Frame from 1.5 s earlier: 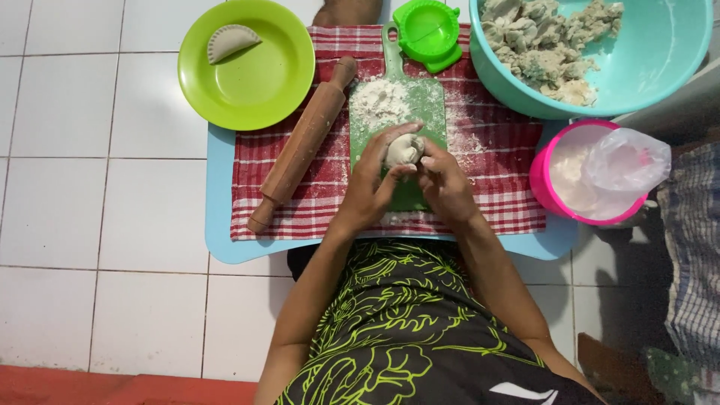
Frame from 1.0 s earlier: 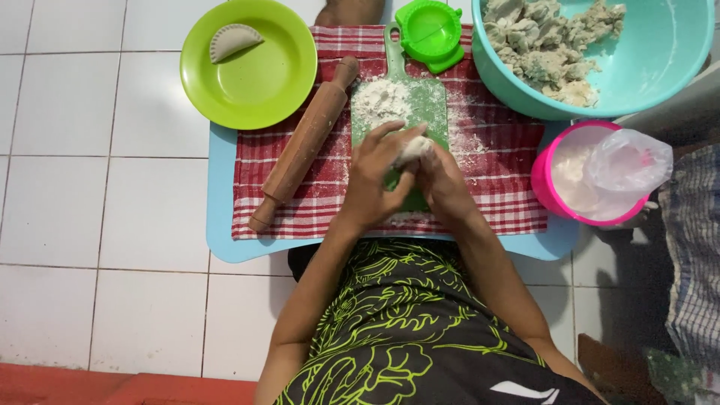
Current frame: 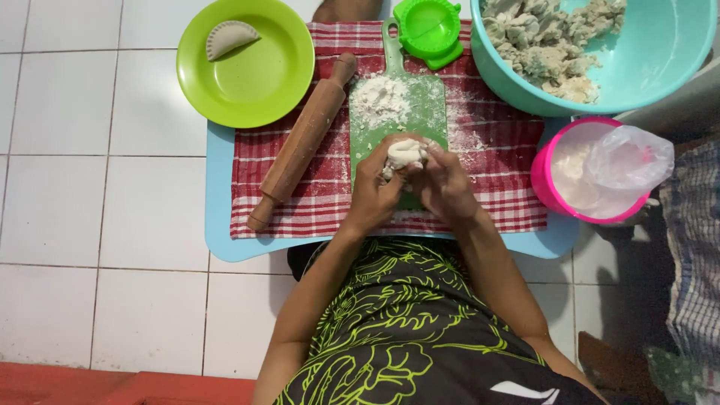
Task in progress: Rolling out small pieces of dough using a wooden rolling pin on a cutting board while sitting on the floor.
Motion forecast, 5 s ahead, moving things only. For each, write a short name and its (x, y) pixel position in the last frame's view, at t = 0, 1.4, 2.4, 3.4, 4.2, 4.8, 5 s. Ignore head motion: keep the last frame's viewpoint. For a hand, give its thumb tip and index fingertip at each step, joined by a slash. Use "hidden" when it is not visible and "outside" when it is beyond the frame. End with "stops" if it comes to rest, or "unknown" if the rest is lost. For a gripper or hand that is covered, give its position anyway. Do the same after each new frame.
small piece of pale dough: (405, 155) (388, 151) (394, 160) (421, 174) (421, 169) (422, 165) (447, 169)
left hand: (426, 165)/(422, 144) (370, 143)/(403, 131) (399, 161)/(407, 166) (443, 197)/(425, 124) (408, 187)/(407, 185) (445, 205)/(411, 120) (437, 208)/(395, 118)
right hand: (427, 146)/(400, 135) (392, 184)/(395, 183) (447, 137)/(410, 114) (460, 131)/(398, 126) (454, 130)/(394, 120) (425, 131)/(413, 157) (474, 132)/(443, 169)

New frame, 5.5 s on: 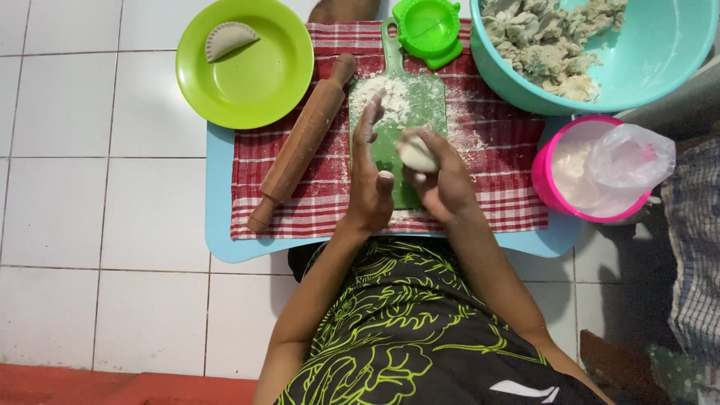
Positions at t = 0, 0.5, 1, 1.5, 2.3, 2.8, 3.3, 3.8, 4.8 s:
small piece of pale dough: (417, 154) (433, 170) (404, 167) (357, 159) (419, 160) (393, 150) stops
wooden rolling pin: (303, 142) (303, 142) (303, 142) (303, 142) (303, 142) (315, 134) (352, 126) (387, 128) (387, 165)
left hand: (387, 178)/(371, 104) (375, 168)/(371, 109) (436, 178)/(430, 128) (311, 137)/(372, 160) (329, 167)/(328, 142) (322, 169)/(293, 141) (337, 169)/(318, 127) (354, 155)/(355, 112) (370, 179)/(346, 160)
right hand: (429, 134)/(412, 134) (452, 123)/(437, 167) (457, 129)/(391, 136) (422, 150)/(382, 159) (419, 140)/(407, 136) (400, 160)/(389, 143) (416, 135)/(441, 84) (412, 138)/(427, 102) (418, 181)/(424, 154)

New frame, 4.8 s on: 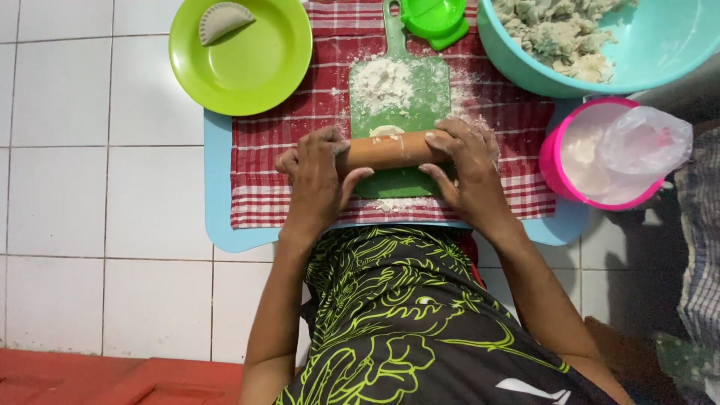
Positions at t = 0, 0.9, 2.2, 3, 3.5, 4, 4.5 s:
wooden rolling pin: (388, 151) (388, 118) (390, 155) (392, 137) (390, 111) (394, 140) (396, 164)
left hand: (372, 166)/(346, 146) (350, 85)/(341, 84) (369, 172)/(356, 138) (360, 127)/(353, 106) (359, 75)/(338, 46) (352, 134)/(329, 95) (369, 182)/(349, 150)
right hand: (421, 167)/(427, 139) (426, 88)/(432, 77) (421, 169)/(433, 134) (414, 140)/(438, 119) (420, 74)/(426, 51) (429, 138)/(433, 96) (417, 181)/(438, 143)

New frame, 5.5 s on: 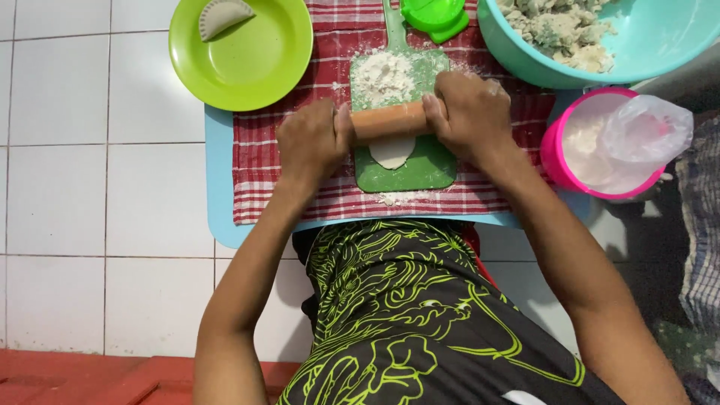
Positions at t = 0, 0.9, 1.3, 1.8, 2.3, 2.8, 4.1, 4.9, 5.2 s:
small piece of pale dough: (391, 144) (391, 144) (391, 144) (391, 144) (381, 140) (381, 145) (383, 150) (381, 155) (390, 150)
wooden rolling pin: (389, 121) (388, 113) (390, 147) (340, 136) (301, 121) (303, 117) stops
left hand: (341, 107)/(331, 124) (348, 89)/(330, 111) (359, 162)/(336, 137) (324, 178)/(289, 163) (299, 164)/(262, 156) (299, 158)/(262, 150) stops
right hand: (428, 96)/(448, 99) (424, 78)/(446, 82) (424, 152)/(431, 114) (419, 116)/(433, 76) (384, 126)/(397, 110) (382, 129)/(388, 115) (391, 136)/(386, 130) (429, 123)/(432, 102) (418, 134)/(419, 113)

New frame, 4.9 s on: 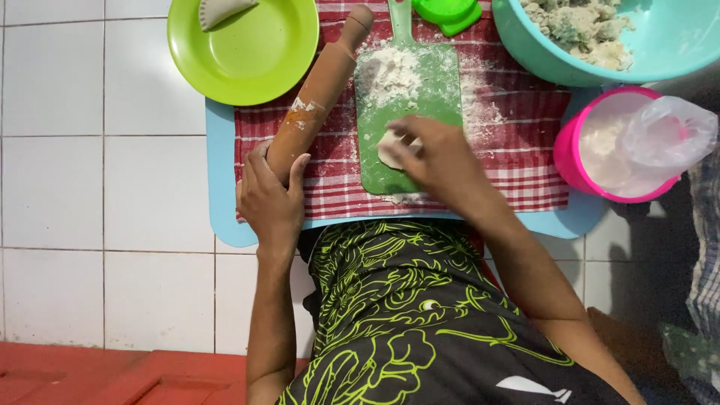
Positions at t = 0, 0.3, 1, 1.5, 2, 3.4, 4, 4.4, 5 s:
small piece of pale dough: (397, 149) (405, 144) (429, 119) stops
wooden rolling pin: (311, 109) (312, 109) (328, 125) (417, 162) (424, 128) (426, 164) (426, 133) (422, 110) (422, 76)
left hand: (307, 153)/(270, 146) (306, 153)/(270, 147) (320, 170)/(282, 150) (381, 180)/(372, 144) (371, 103)/(368, 92) (399, 181)/(379, 151) (385, 117)/(362, 114) (375, 77)/(358, 86) (362, 20)/(353, 34)
right hand: (442, 118)/(445, 97) (430, 129)/(432, 109) (445, 112)/(450, 94) (447, 147)/(464, 142) (475, 80)/(482, 69) (457, 174)/(466, 134) (459, 113)/(474, 109) (465, 66)/(481, 76) outside/(481, 19)

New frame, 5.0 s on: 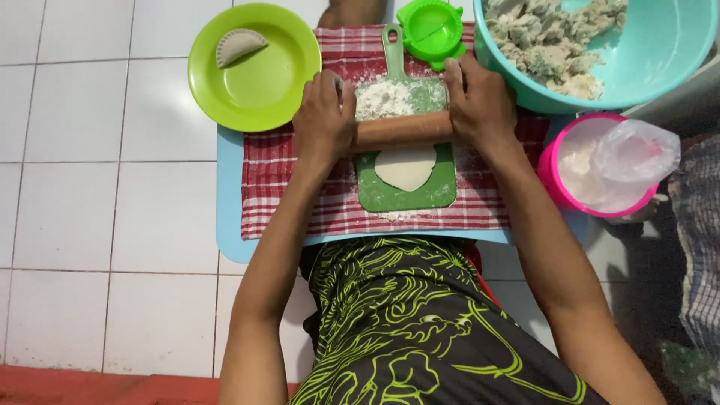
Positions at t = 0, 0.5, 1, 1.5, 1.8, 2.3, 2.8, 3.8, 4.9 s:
small piece of pale dough: (405, 164) (405, 164) (405, 164) (394, 177) (394, 180) (390, 184) (392, 187) (392, 191) (413, 212)
wooden rolling pin: (404, 130) (408, 179) (387, 194) (310, 160) stops
left hand: (347, 83)/(340, 93) (381, 179)/(361, 154) (353, 235)/(343, 191) (314, 201)/(291, 198) stops
right hand: (451, 63)/(455, 81) (433, 179)/(443, 140) (414, 191)/(420, 160) (391, 178)/(406, 145) (395, 167)/(409, 144) (395, 171)/(400, 149) (404, 166)/(406, 152) (401, 179)/(400, 168) (436, 200)/(422, 192)

